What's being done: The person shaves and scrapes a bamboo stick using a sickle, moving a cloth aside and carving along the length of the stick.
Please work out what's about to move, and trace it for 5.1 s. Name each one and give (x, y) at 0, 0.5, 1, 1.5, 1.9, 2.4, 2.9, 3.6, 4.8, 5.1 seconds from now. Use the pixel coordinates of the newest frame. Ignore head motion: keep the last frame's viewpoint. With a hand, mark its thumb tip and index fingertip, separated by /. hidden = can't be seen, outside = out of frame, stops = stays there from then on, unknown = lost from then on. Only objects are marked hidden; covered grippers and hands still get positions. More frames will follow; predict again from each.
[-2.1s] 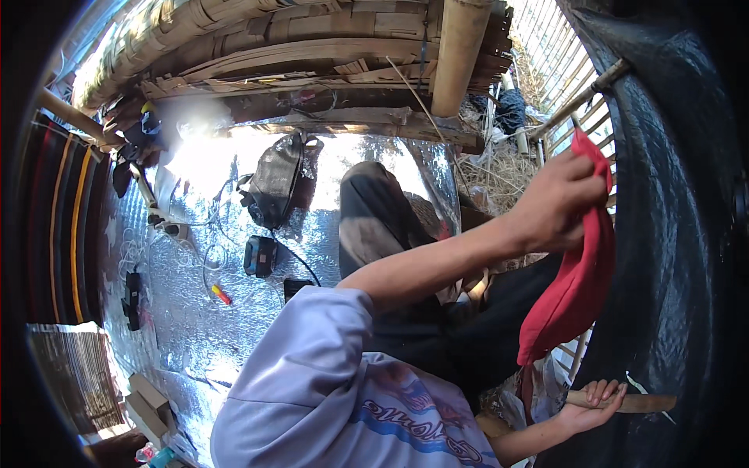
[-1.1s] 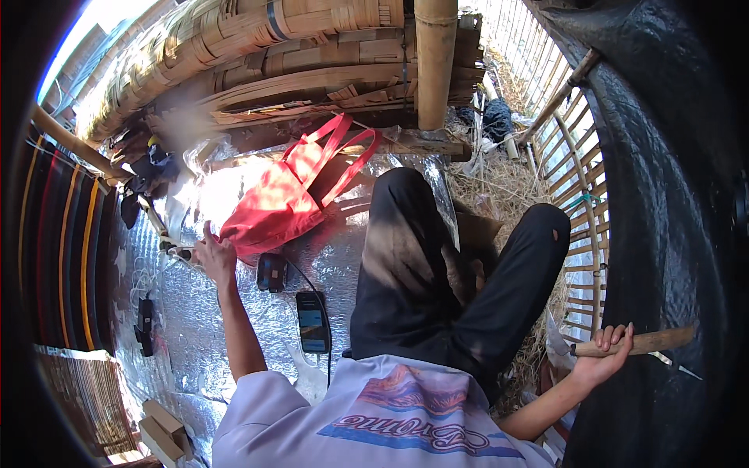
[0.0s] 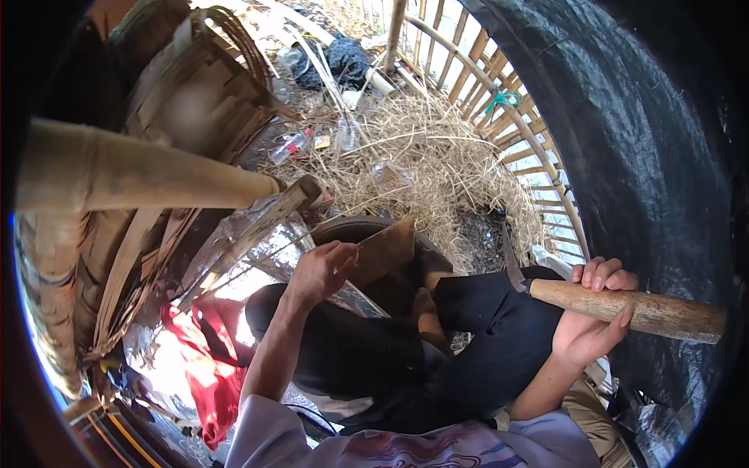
wooden-handled sickle: (579, 298) (525, 235) (509, 218) (463, 199) (426, 158) (389, 168) (392, 142) (395, 107) (379, 174) (378, 173)
clump of bamboo shavings: (415, 158) (415, 158) (415, 158) (415, 158) (415, 158) (398, 166) (383, 167) (392, 154) (406, 157) (402, 156)
clear plastic wrapper: (391, 175) (391, 175) (391, 175) (391, 175) (391, 175) (391, 175) (393, 169) (421, 145) (454, 137) (454, 137)
left hand: (349, 258)/(351, 252) (326, 248)/(326, 236) (199, 220)/(172, 221) (180, 165)/(139, 178) (173, 189)/(164, 186) unknown
right hand: (634, 311)/(614, 287) (547, 246)/(567, 235) (514, 230)/(542, 207) (459, 215)/(450, 198) (430, 166)/(420, 160) (390, 175)/(384, 174) (399, 152)/(394, 141) (403, 112)/(404, 99) (378, 180)/(374, 172) (378, 180)/(373, 172)

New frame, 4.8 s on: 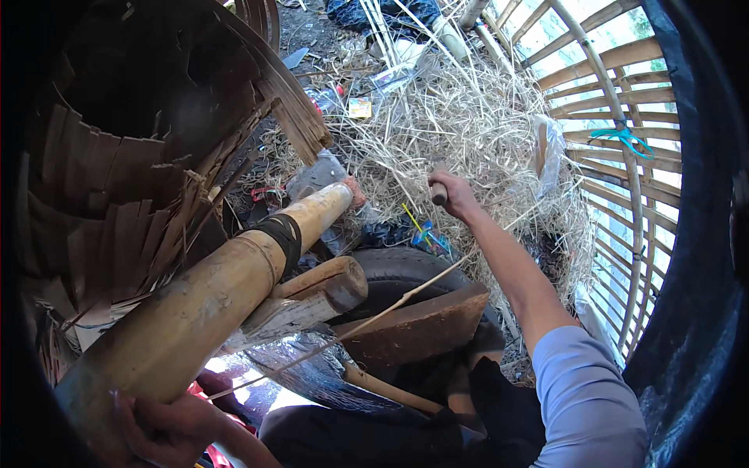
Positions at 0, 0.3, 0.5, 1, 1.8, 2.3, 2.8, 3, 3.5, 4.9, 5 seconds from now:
wooden-handled sickle: (439, 183) (438, 179) (436, 180) (440, 161) (499, 154) (496, 158) (535, 167) (607, 192) (670, 416) hidden hidden
thin bamboo stick: (389, 53) (389, 53) (389, 53) (386, 91) (409, 90) (412, 91) (426, 105) (378, 64) outside hidden hidden
clump of bamboo shavings: (468, 146) (462, 142) (461, 143) (455, 136) (457, 142) (456, 127) (467, 140) (472, 163) stops
left hand: (112, 390)/(105, 382) (109, 397)/(103, 394) (119, 398)/(112, 393) (116, 392)/(109, 390) (156, 392)/(147, 403) (396, 135)/(383, 146) (406, 135)/(410, 154) (358, 104)/(360, 129) unknown
right hand: (437, 191)/(433, 179) (436, 189)/(431, 178) (436, 190)/(430, 181) (446, 175)/(449, 162) (488, 170)/(500, 154) (487, 172)/(501, 159) (530, 185)/(547, 172) (597, 215)/(619, 208) (651, 424)/(665, 429) unknown

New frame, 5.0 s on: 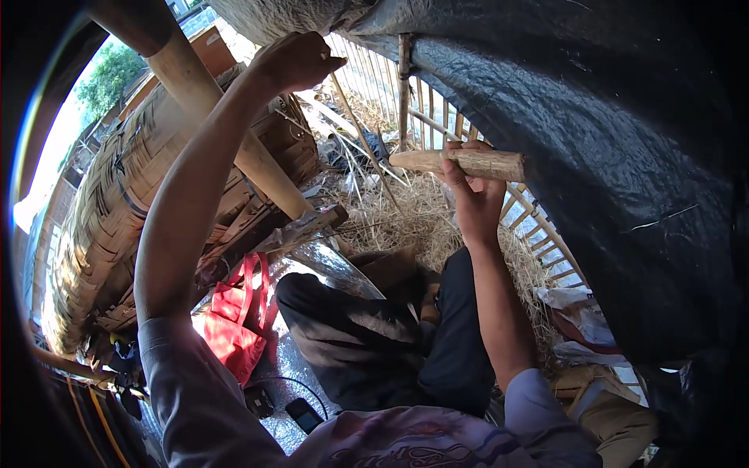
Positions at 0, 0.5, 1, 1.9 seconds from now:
wooden-handled sickle: (439, 161) (453, 160) (473, 177) (440, 180)
thin bamboo stick: (351, 115) (344, 66) (323, 41) (315, 86)
left hand: (349, 61)/(316, 75) (307, 1)/(276, 30) outside outside/(241, 11)
right hand: (448, 163)/(462, 148) (455, 156)/(465, 148) (501, 190)/(526, 169) (459, 180)/(477, 159)

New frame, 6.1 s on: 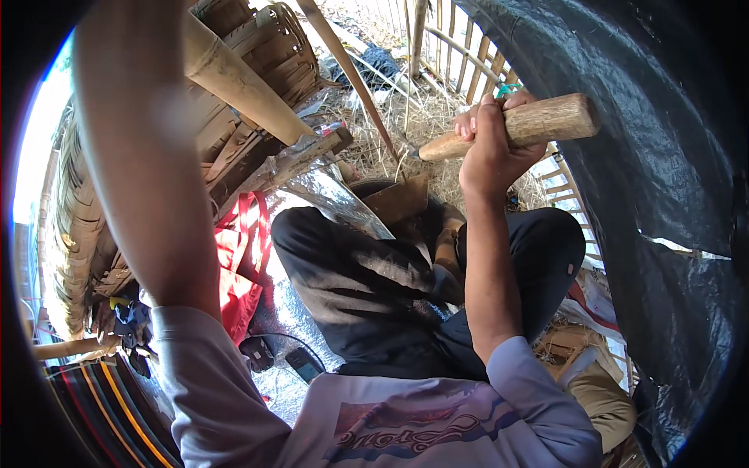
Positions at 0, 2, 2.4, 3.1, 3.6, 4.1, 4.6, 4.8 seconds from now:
wooden-handled sickle: (470, 138) (444, 155) (445, 159) (444, 149) (444, 156) (429, 162) (434, 159) (441, 162)
thin bamboo stick: hidden (328, 69) (312, 86) (309, 111) (330, 102) (346, 89) (315, 110) (312, 112)
right hand: (484, 98)/(503, 108) (441, 127)/(456, 125) (447, 131)/(461, 139) (434, 124)/(457, 120) (432, 137)/(450, 128) (435, 140)/(450, 136) (421, 141)/(434, 136) (438, 134)/(464, 132)

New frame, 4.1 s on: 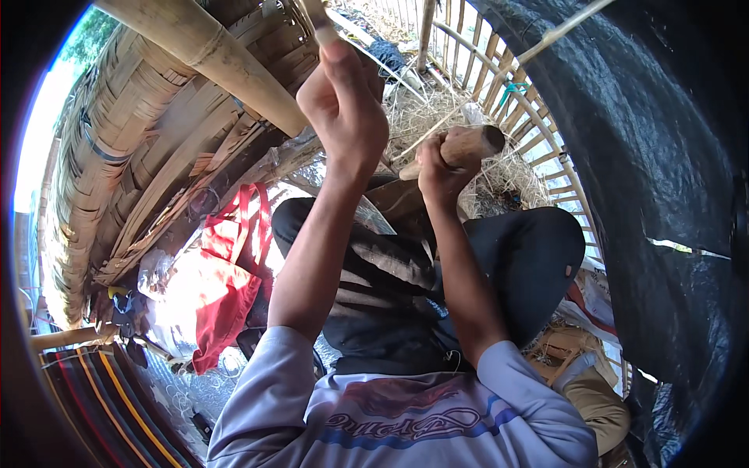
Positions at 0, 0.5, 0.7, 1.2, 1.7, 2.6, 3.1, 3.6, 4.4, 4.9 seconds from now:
wooden-handled sickle: (431, 158) (437, 155) (443, 159) (458, 164) (460, 179) (412, 163) (412, 158) (404, 163) (415, 171) (425, 173)
thin bamboo stick: (345, 82) (313, 103) (310, 105) (331, 124) (300, 122) (315, 120) (304, 110) (317, 98) (306, 107) (321, 129)
left hand: (298, 48)/(339, 96) (248, 70)/(300, 104) (253, 71)/(305, 104) (312, 98)/(337, 132) (221, 73)/(288, 116) (234, 38)/(286, 89) (224, 27)/(276, 80) (243, 20)/(283, 75) (215, 41)/(266, 78) (293, 118)/(320, 136)
right hand: (438, 136)/(454, 132) (423, 136)/(436, 132) (441, 130)/(468, 128) (468, 133)/(495, 137) (480, 147)/(510, 151) (399, 139)/(414, 133) (404, 139)/(419, 139) (401, 149)/(408, 150) (406, 156)/(411, 162) (420, 160)/(425, 166)

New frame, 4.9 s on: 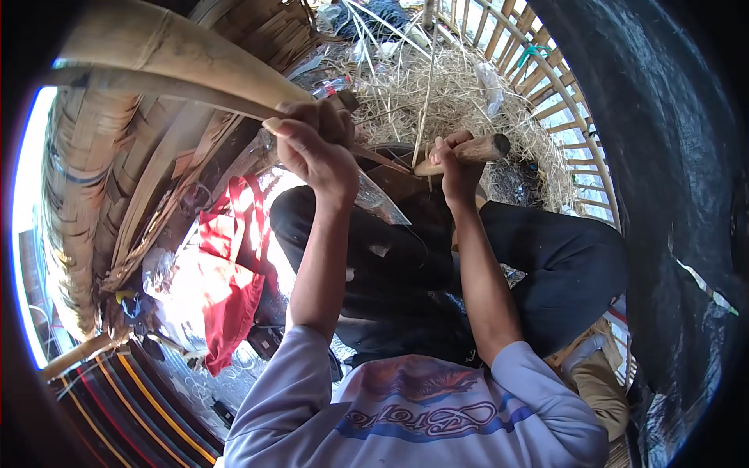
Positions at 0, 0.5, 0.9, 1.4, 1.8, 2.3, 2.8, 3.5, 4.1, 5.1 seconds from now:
wooden-handled sickle: (445, 158) (444, 169) (449, 152) (466, 172) (448, 163) (477, 151) (454, 167) (498, 154) (469, 194) (479, 208)
thin bamboo stick: (310, 129) (320, 126) (355, 128) (351, 137) (368, 129) (337, 131) (356, 120) (301, 155) (304, 204) (327, 194)
left hand: (267, 123)/(312, 135) (273, 120)/(318, 126) (308, 132)/(346, 134) (300, 135)/(342, 131) (326, 121)/(359, 127) (270, 132)/(322, 132) (298, 112)/(338, 122) (244, 159)/(286, 154) (242, 238)/(292, 216) (291, 229)/(339, 200)
right hand: (439, 143)/(445, 150) (428, 157)/(435, 161) (441, 140)/(450, 144) (448, 153)/(458, 155) (439, 152)/(443, 158) (484, 140)/(493, 143) (447, 160)/(454, 162) (512, 134)/(518, 142) (468, 186)/(477, 192) (492, 218)/(501, 215)

